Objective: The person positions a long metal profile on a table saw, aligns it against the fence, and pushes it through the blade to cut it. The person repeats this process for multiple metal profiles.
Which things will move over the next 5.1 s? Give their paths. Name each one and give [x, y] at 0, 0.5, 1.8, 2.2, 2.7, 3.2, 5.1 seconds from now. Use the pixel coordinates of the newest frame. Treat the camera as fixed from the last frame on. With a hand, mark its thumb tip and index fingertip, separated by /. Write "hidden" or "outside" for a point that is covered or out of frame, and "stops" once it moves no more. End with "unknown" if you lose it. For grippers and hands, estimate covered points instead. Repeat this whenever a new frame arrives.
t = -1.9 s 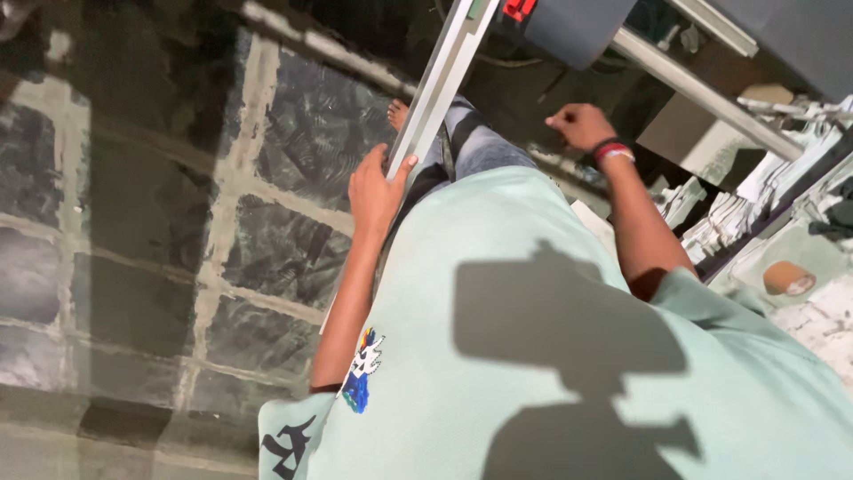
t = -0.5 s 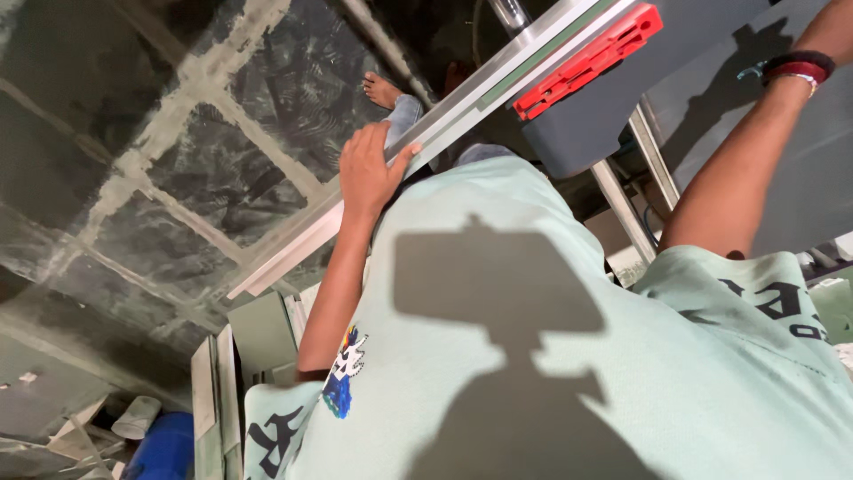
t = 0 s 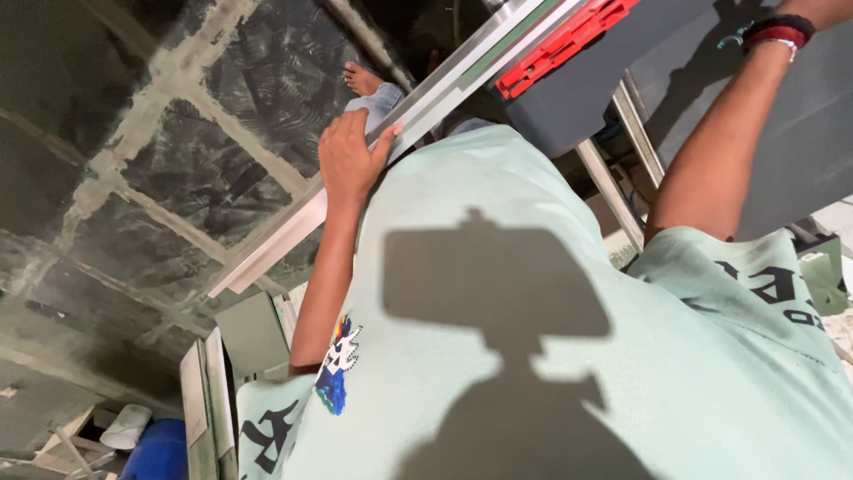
long aluminium saw fence: [486, 56] [512, 48] [486, 69] [497, 60] [495, 52] [497, 48] [475, 72]
left hand: [399, 124]/[368, 117] [396, 136]/[366, 128] [347, 118]/[337, 124] [330, 119]/[316, 126] [374, 151]/[335, 138] [375, 151]/[335, 145] [346, 160]/[269, 134]

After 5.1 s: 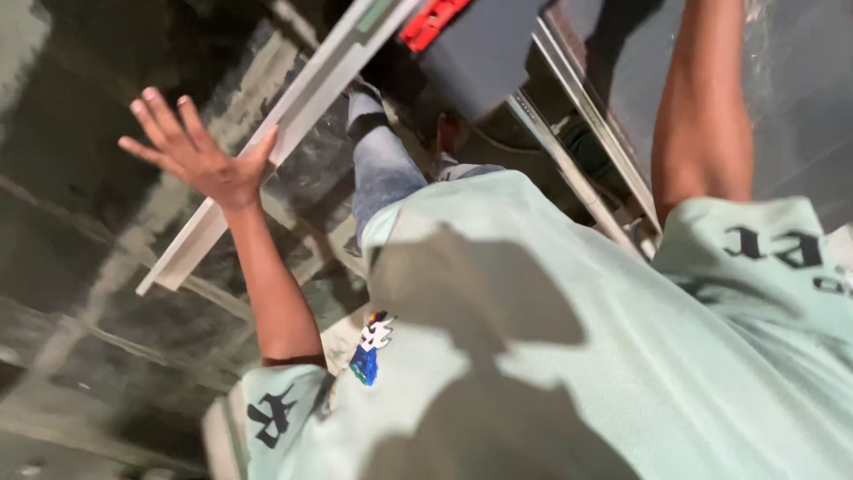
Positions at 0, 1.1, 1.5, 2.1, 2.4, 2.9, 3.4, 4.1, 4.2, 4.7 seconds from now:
long aluminium saw fence: [380, 16] [407, 18] outside outside outside outside outside outside outside outside
left hand: [271, 128]/[177, 99] [316, 122]/[267, 112] [337, 111]/[289, 100] [336, 104]/[290, 87] [336, 109]/[296, 95] [335, 107]/[293, 94] [315, 91]/[286, 93] [311, 87]/[284, 91] [311, 87]/[283, 90] [315, 88]/[291, 92]

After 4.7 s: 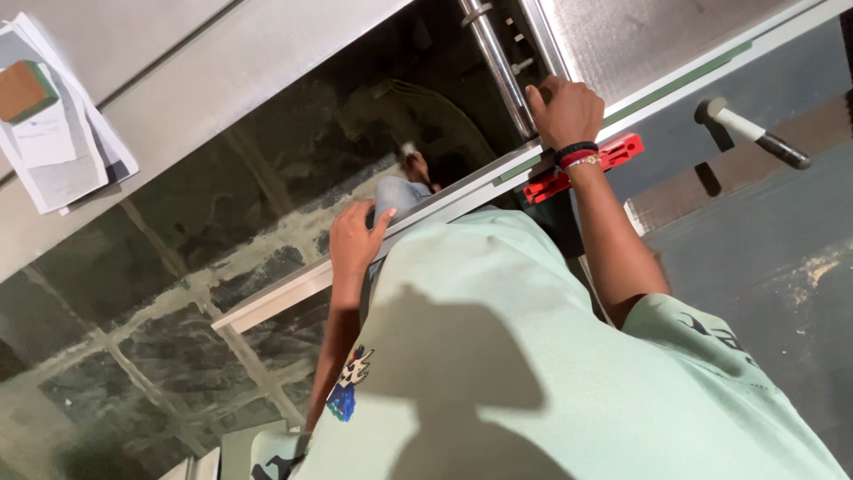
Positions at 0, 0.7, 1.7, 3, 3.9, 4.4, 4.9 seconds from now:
long aluminium saw fence: [520, 165] [532, 162] [537, 177] [539, 171] [536, 209] [542, 206] [547, 197]
thin green board strip: [624, 113] [624, 113] [624, 113] [624, 113] [621, 151] [619, 171] [632, 231]
white locking lever with black grip: [756, 133] hidden [746, 133] hidden [792, 172] stops
left hand: [392, 210]/[372, 206] [399, 223]/[380, 212] [418, 248]/[401, 230] [405, 227]/[391, 221] [488, 252]/[482, 211] [491, 247]/[470, 228] [489, 240]/[473, 223]
right hand: [529, 87]/[543, 92] [560, 92]/[570, 98] [762, 133]/[763, 145] unknown

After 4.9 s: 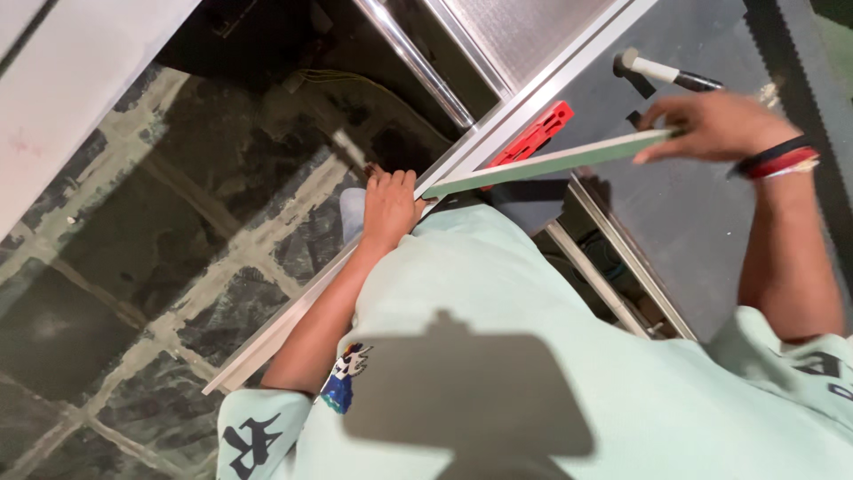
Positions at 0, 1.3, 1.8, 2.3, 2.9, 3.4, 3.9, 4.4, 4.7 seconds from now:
long aluminium saw fence: [477, 144] [479, 147] [477, 147] [483, 134] [479, 126] [476, 139] [497, 128] stops
thin green board strip: [560, 160] hidden hidden hidden [576, 99] [569, 58] [611, 32] [610, 36] [609, 42]
left hand: [430, 198]/[411, 184] [442, 199]/[418, 174] [437, 200]/[416, 179] [446, 192]/[422, 164] [439, 189]/[415, 165] [435, 189]/[407, 165] [428, 203]/[388, 180] [429, 199]/[391, 179] [427, 198]/[395, 176]

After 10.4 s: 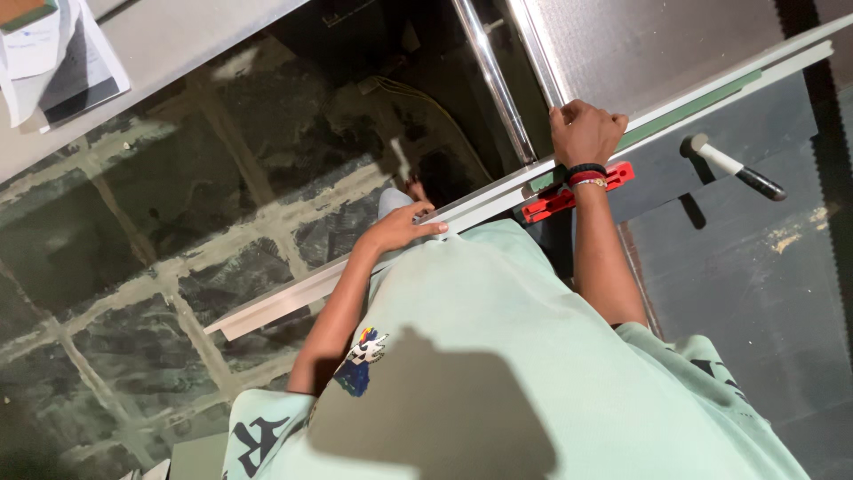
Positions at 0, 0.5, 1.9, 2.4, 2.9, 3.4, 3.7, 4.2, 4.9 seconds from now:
thin green board strip: [644, 129] [640, 125] [654, 148] [656, 148] [657, 143] [648, 137] [649, 131] stops
right hand: [554, 107]/[563, 117] [548, 110]/[559, 119] [562, 117]/[576, 124] [566, 119]/[579, 126] [564, 120]/[576, 124] [562, 112]/[573, 119] stops

